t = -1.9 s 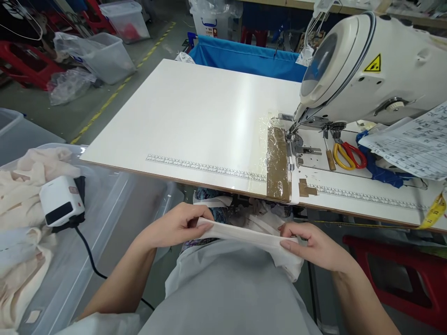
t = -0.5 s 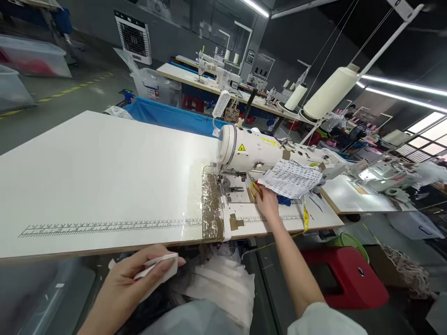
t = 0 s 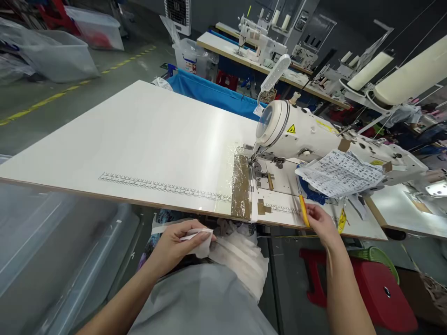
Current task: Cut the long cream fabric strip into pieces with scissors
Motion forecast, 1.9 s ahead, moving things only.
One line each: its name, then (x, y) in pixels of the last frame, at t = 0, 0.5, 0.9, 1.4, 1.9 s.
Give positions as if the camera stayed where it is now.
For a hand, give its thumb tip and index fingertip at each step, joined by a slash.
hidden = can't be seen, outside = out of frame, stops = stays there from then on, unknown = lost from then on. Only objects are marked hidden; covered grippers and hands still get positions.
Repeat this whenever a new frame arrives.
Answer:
red and yellow scissors: (303, 206) (246, 246) (244, 245) (241, 248) (248, 251)
cream fabric strip: (200, 241) (204, 246) (204, 247) (206, 251) (211, 253)
left hand: (210, 232)/(212, 240) (209, 242)/(211, 247) (211, 241)/(211, 249) (213, 245)/(212, 255) (219, 248)/(218, 256)
right hand: (293, 210)/(296, 208) (250, 248)/(258, 246) (246, 249)/(252, 245) (249, 250)/(250, 247) (251, 251)/(261, 254)

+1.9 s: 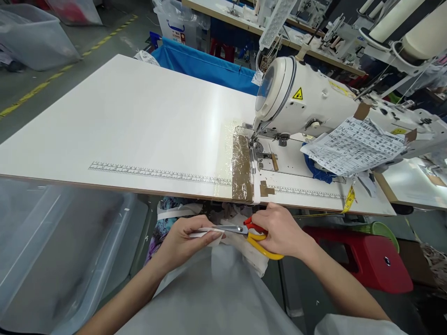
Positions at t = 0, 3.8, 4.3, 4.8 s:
red and yellow scissors: (250, 233) (301, 169) stops
cream fabric strip: hidden hidden (194, 195) (214, 173)
right hand: (254, 232)/(264, 235) (260, 243)/(258, 239) (308, 199)/(303, 201) (304, 203)/(298, 189)

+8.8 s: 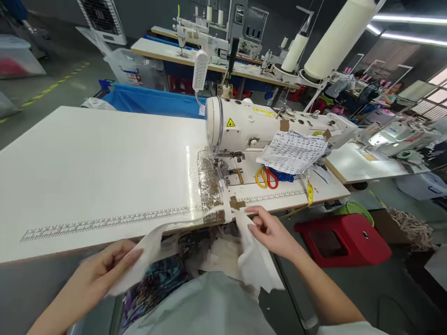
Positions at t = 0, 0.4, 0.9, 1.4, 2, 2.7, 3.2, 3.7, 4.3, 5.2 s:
cream fabric strip: (199, 221) (196, 238) (188, 269) (191, 266) (197, 263) (195, 264) (196, 269) (193, 270) (190, 267) (192, 279)
left hand: (141, 248)/(139, 260) (182, 245)/(183, 252) (191, 245)/(184, 258) (198, 240)/(192, 252) (202, 246)/(194, 255) (198, 249)/(195, 256) (202, 247)/(195, 255) (192, 254)/(191, 262) (176, 265)/(176, 269) (148, 265)/(139, 266)
right hand: (250, 225)/(243, 217) (226, 239)/(215, 241) (198, 252)/(203, 257) (201, 242)/(207, 244) (205, 241)/(212, 243) (205, 240)/(211, 241) (204, 242)/(210, 242) (206, 251)/(218, 254) (219, 244)/(231, 250) (238, 282)/(246, 293)

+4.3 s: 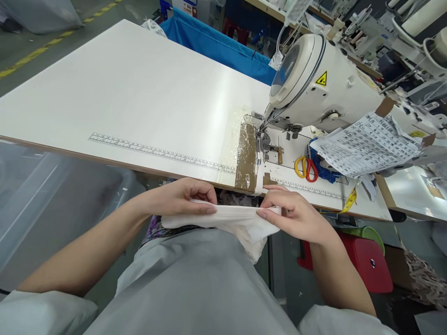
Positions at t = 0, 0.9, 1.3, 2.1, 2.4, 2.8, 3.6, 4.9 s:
red and yellow scissors: (306, 167) (306, 167) (306, 167) (306, 167) (306, 167) (306, 167) (306, 176) (257, 215)
cream fabric strip: (227, 218) (235, 229) (243, 235) (233, 214) (218, 202) (227, 208) (216, 208) (216, 211)
left hand: (215, 211)/(212, 214) (191, 200)/(184, 198) (197, 202)/(196, 205) (199, 167)/(193, 176) (221, 174)/(213, 181) (243, 197)/(232, 203) (229, 196)/(228, 205) (227, 206)/(223, 213)
right hand: (261, 210)/(269, 220) (284, 252)/(294, 266) (289, 241)/(296, 252) (259, 218)/(260, 228) (247, 208)/(241, 204) (243, 191)/(244, 200) (304, 181)/(307, 180) (254, 218)/(268, 218)

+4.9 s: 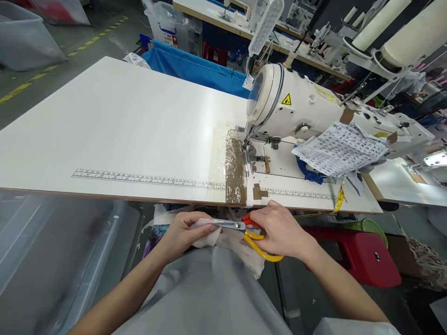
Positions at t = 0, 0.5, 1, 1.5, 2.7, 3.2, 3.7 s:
red and yellow scissors: (249, 230) (250, 234) (249, 232) (244, 230) (297, 175) stops
cream fabric strip: (207, 233) (213, 238) (211, 235) (211, 236) (175, 256) (180, 240) hidden
left hand: (217, 225)/(215, 233) (222, 232)/(217, 239) (220, 228)/(215, 235) (222, 230)/(215, 238) (158, 263)/(153, 274) (160, 233)/(170, 225) (160, 230)/(156, 213)
right hand: (247, 234)/(260, 231) (255, 235)/(264, 234) (250, 235)/(258, 233) (241, 234)/(256, 233) (203, 238)/(199, 228) (202, 228)/(197, 217) (244, 233)/(240, 232)

